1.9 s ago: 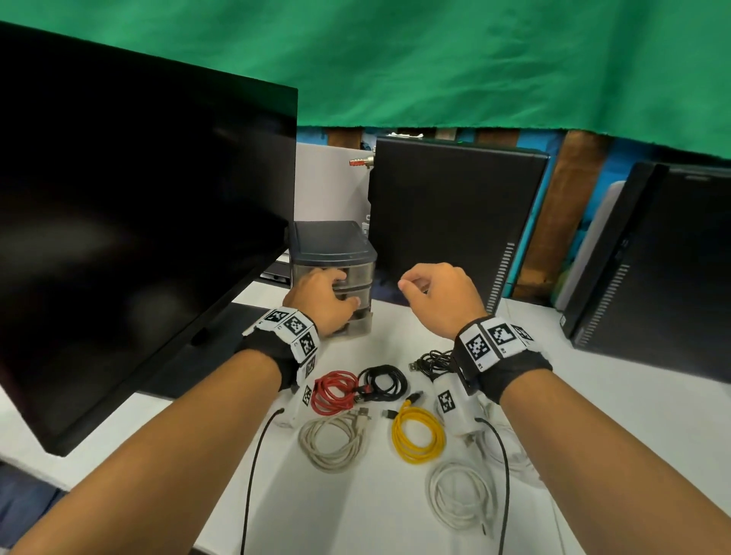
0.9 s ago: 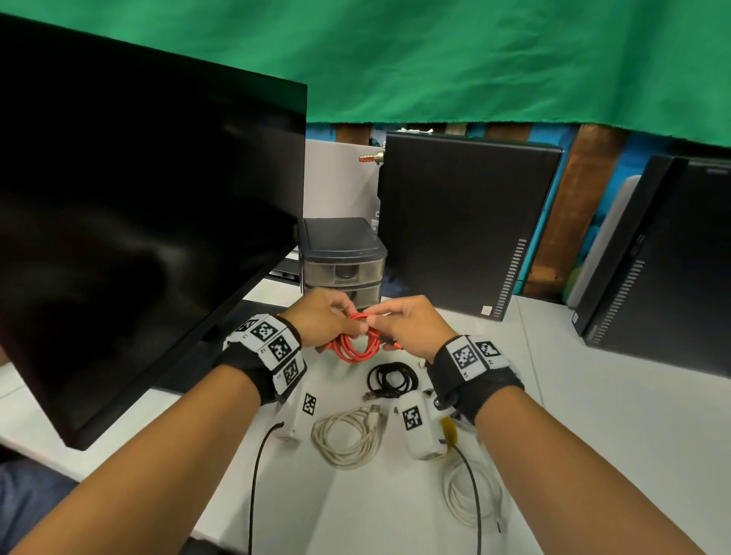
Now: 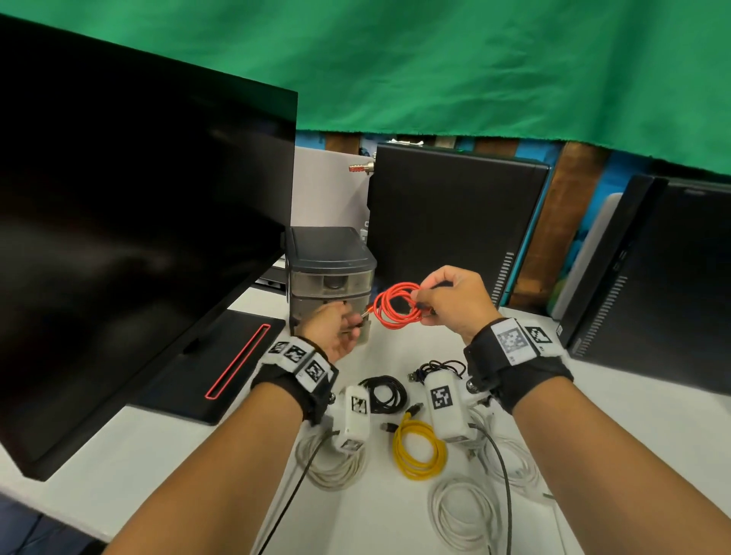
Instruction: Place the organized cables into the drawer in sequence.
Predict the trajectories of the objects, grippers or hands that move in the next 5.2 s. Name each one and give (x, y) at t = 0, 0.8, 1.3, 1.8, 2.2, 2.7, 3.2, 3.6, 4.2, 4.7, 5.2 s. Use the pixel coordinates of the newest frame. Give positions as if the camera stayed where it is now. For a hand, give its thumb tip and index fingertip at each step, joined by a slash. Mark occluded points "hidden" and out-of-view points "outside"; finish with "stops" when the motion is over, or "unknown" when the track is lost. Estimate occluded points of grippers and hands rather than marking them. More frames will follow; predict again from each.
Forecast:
red coiled cable: (396, 306) (364, 304) (340, 323) (320, 314) (327, 309) (326, 303) stops
beige coiled cable: (330, 461) (330, 461) (330, 461) (330, 461) (330, 461) (330, 461) (330, 461) (278, 496) (330, 415) (333, 351) (333, 319)
translucent plastic drawer: (326, 307) (335, 326) (336, 334) (327, 337) (333, 332) (341, 330) stops
left hand: (351, 307)/(350, 306) (367, 370)/(353, 340) (369, 374)/(356, 350) (368, 374)/(360, 358) (373, 370)/(360, 360) (358, 360)/(354, 372) (335, 305)/(325, 318) (303, 337)/(310, 339) (328, 350)/(326, 408) (325, 329)/(335, 331) (326, 331)/(322, 342)
right hand: (416, 295)/(420, 291) (382, 300)/(388, 294) (352, 303)/(351, 311) (330, 314)/(324, 306) (354, 318)/(357, 320) (355, 298)/(349, 290) (277, 477)/(292, 415) (319, 451)/(317, 445) (352, 396)/(349, 399) (348, 325)/(342, 317) (357, 302)/(359, 296)

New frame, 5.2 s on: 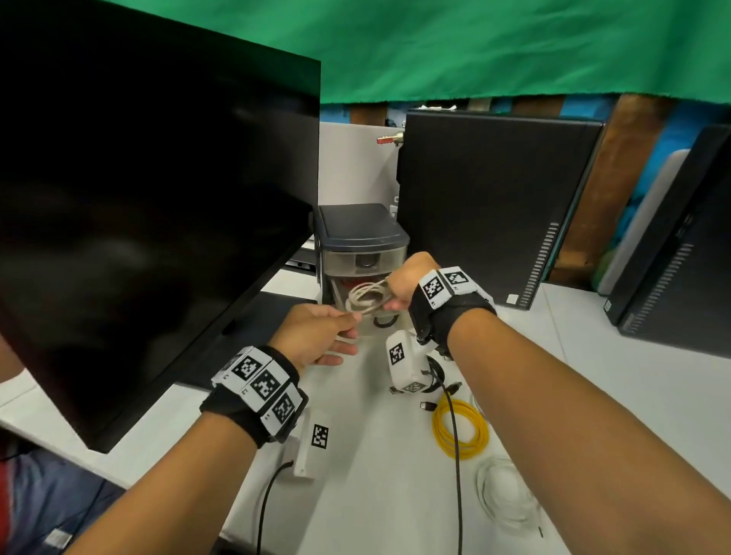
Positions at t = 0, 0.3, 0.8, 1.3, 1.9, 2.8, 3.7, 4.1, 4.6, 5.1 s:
black coiled cable: (432, 375) (432, 375) (432, 375) (416, 377) (429, 307) (379, 293) hidden hidden hidden hidden
translucent plastic drawer: (372, 315) (372, 315) (372, 315) (372, 315) (372, 315) (370, 305) (365, 287) stops
translucent plastic drawer: hidden hidden hidden hidden hidden hidden (396, 312) (370, 310) stops
left hand: (360, 310)/(357, 322) (379, 328)/(378, 336) (394, 332)/(390, 337) (398, 336)/(394, 344) (369, 340)/(377, 351) (383, 321)/(394, 335) (393, 302)/(385, 292) (378, 311)/(384, 311) (381, 306)/(389, 313) (382, 324)/(383, 329)
right hand: (390, 280)/(393, 274) (381, 293)/(371, 296) (446, 303)/(449, 312) (420, 368)/(424, 355) (431, 298)/(434, 296) (359, 301)/(368, 315) (497, 282)/(498, 291) (484, 323)/(488, 327) (507, 337)/(525, 350) (513, 388)/(513, 385)

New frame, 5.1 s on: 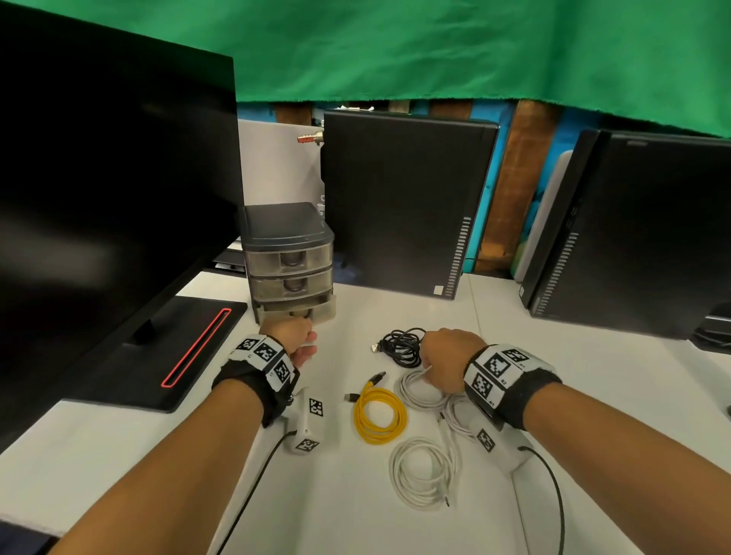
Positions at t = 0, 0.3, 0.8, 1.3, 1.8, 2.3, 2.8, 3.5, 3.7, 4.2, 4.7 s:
light grey coiled cable: (420, 389) (425, 367) (343, 292) (297, 333) (274, 330) (280, 320) (277, 316) (289, 318) stops
yellow coiled cable: (379, 414) (379, 414) (379, 414) (379, 414) (379, 414) (379, 414) (379, 414) (377, 408) (360, 401) (346, 297) (286, 329)
translucent plastic drawer: (297, 310) (312, 309) (301, 324) (299, 355) (294, 358) (296, 356) (298, 356) (307, 349) stops
left hand: (310, 321)/(312, 326) (302, 308)/(302, 305) (276, 336)/(279, 337) (281, 356)/(278, 360) (284, 362)/(283, 362) (285, 356)/(285, 359) (288, 360)/(290, 364) (293, 352)/(296, 353) (286, 353)/(292, 353) (275, 351)/(277, 339) (270, 359)/(277, 349)
right hand: (432, 372)/(434, 369) (427, 353)/(434, 355) (347, 287)/(357, 289) (309, 317)/(311, 305) (284, 336)/(286, 332) (303, 325)/(302, 320) (307, 324)/(296, 320) (355, 420)/(396, 388) (360, 422)/(379, 400) (351, 320)/(367, 319) (307, 332)/(311, 332)

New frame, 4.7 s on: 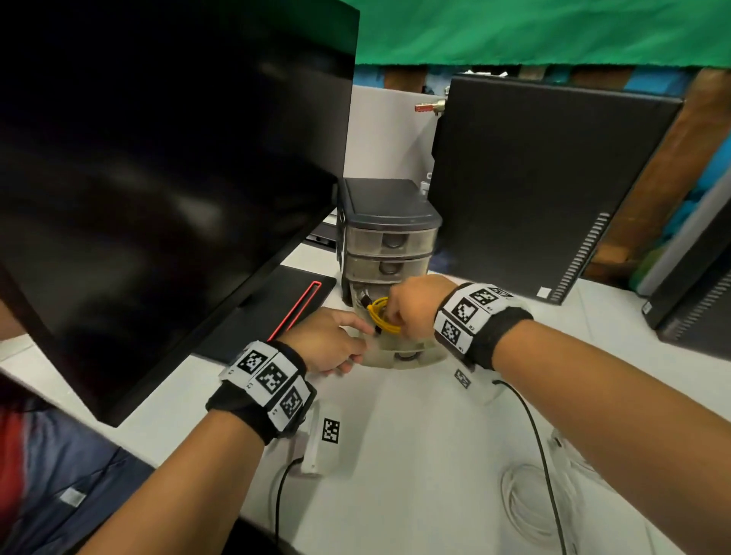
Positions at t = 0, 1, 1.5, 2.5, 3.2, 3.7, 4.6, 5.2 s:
yellow coiled cable: (385, 314) (392, 313) (392, 313) (392, 313) (382, 306) (375, 300) hidden hidden
small white coiled cable: (577, 458) (577, 458) (584, 445) (410, 325) hidden hidden hidden hidden
translucent plastic drawer: (402, 344) (402, 344) (402, 344) (402, 344) (381, 295) (398, 320) (421, 299) (421, 299)
left hand: (367, 343)/(374, 334) (366, 347)/(371, 342) (378, 344)/(382, 347) (375, 345)/(379, 349) (415, 368)/(403, 382) (411, 341)/(400, 355) (419, 247)/(411, 244) (403, 250)/(409, 267)
right hand: (404, 320)/(412, 321) (559, 344)/(561, 330) (592, 431)/(599, 434) (423, 307)/(421, 297) (369, 297)/(380, 326) (368, 278)/(388, 303) (451, 262)/(443, 270) (539, 470)/(548, 439)

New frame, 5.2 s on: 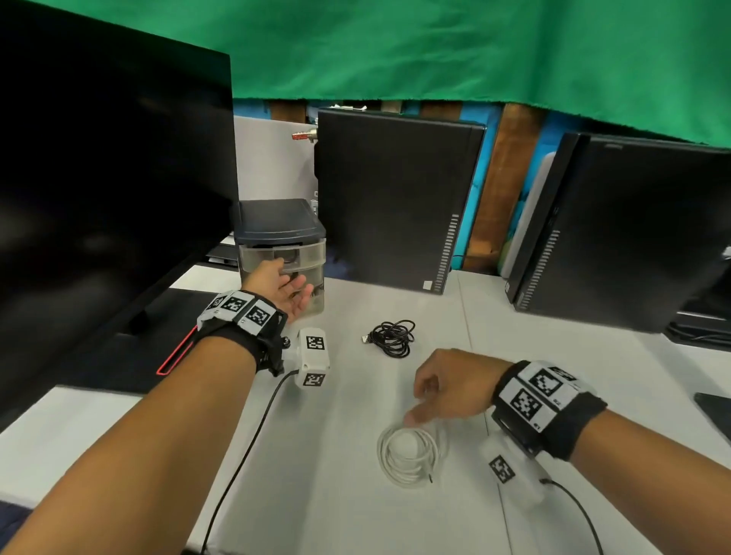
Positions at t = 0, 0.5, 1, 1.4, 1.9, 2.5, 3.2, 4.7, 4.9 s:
large white coiled cable: (410, 453) (412, 453) (408, 450) (408, 436) (397, 404) (345, 331) (336, 293) (280, 265) (248, 264)
thin black bundled cable: (391, 338) (391, 338) (391, 338) (391, 338) (391, 338) (391, 338) (391, 338) (375, 336) (383, 338)
thick black coiled cable: hidden hidden hidden (275, 257) (275, 257) (292, 263) (270, 250) stops
translucent plastic drawer: (286, 256) (284, 256) (287, 255) (290, 270) (291, 283) stops
left hand: (289, 260)/(298, 275) (295, 255)/(300, 271) (297, 255)/(301, 259) (302, 278)/(312, 281) (318, 291)/(316, 305) (306, 273)/(279, 271) (272, 261)/(254, 254) (289, 264)/(293, 274) (281, 255)/(298, 253)
right hand: (402, 423)/(417, 400) (405, 446)/(477, 451) (422, 425)/(418, 418) (417, 411)/(419, 408) (408, 388)/(399, 375) (354, 316)/(318, 279) (349, 295)/(332, 270) (364, 355)/(363, 325) (384, 361)/(376, 338)

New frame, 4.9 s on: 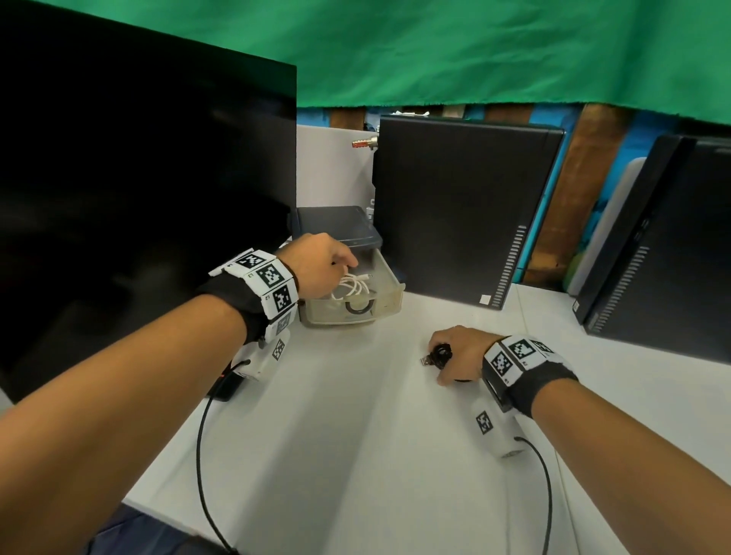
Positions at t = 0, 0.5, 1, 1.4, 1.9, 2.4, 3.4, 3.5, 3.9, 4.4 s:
thin black bundled cable: (440, 356) (438, 239) (384, 264) (346, 282) (334, 269) hidden hidden hidden hidden hidden
translucent plastic drawer: (335, 314) (335, 314) (335, 314) (335, 314) (335, 314) (335, 314) (335, 311) (338, 311) (349, 311) (350, 317)
translucent plastic drawer: (355, 299) (355, 299) (355, 299) (334, 300) (331, 278) (338, 262) (361, 250) stops
left hand: (340, 265)/(356, 263) (320, 259)/(330, 262) (316, 288)/(305, 304) (326, 304)/(305, 311) (338, 290)/(321, 230) (331, 260)/(327, 228) (322, 252)/(319, 241) (328, 263)/(325, 238) (342, 280)/(350, 230) (343, 291)/(354, 237)
right hand: (440, 380)/(431, 355) (425, 247)/(418, 235) (332, 279)/(344, 247) (343, 316)/(348, 263) (343, 286)/(335, 269) (357, 260)/(350, 252) (348, 328)/(350, 321) (359, 320)/(364, 316) (347, 339)/(348, 321) (328, 351)/(330, 320)

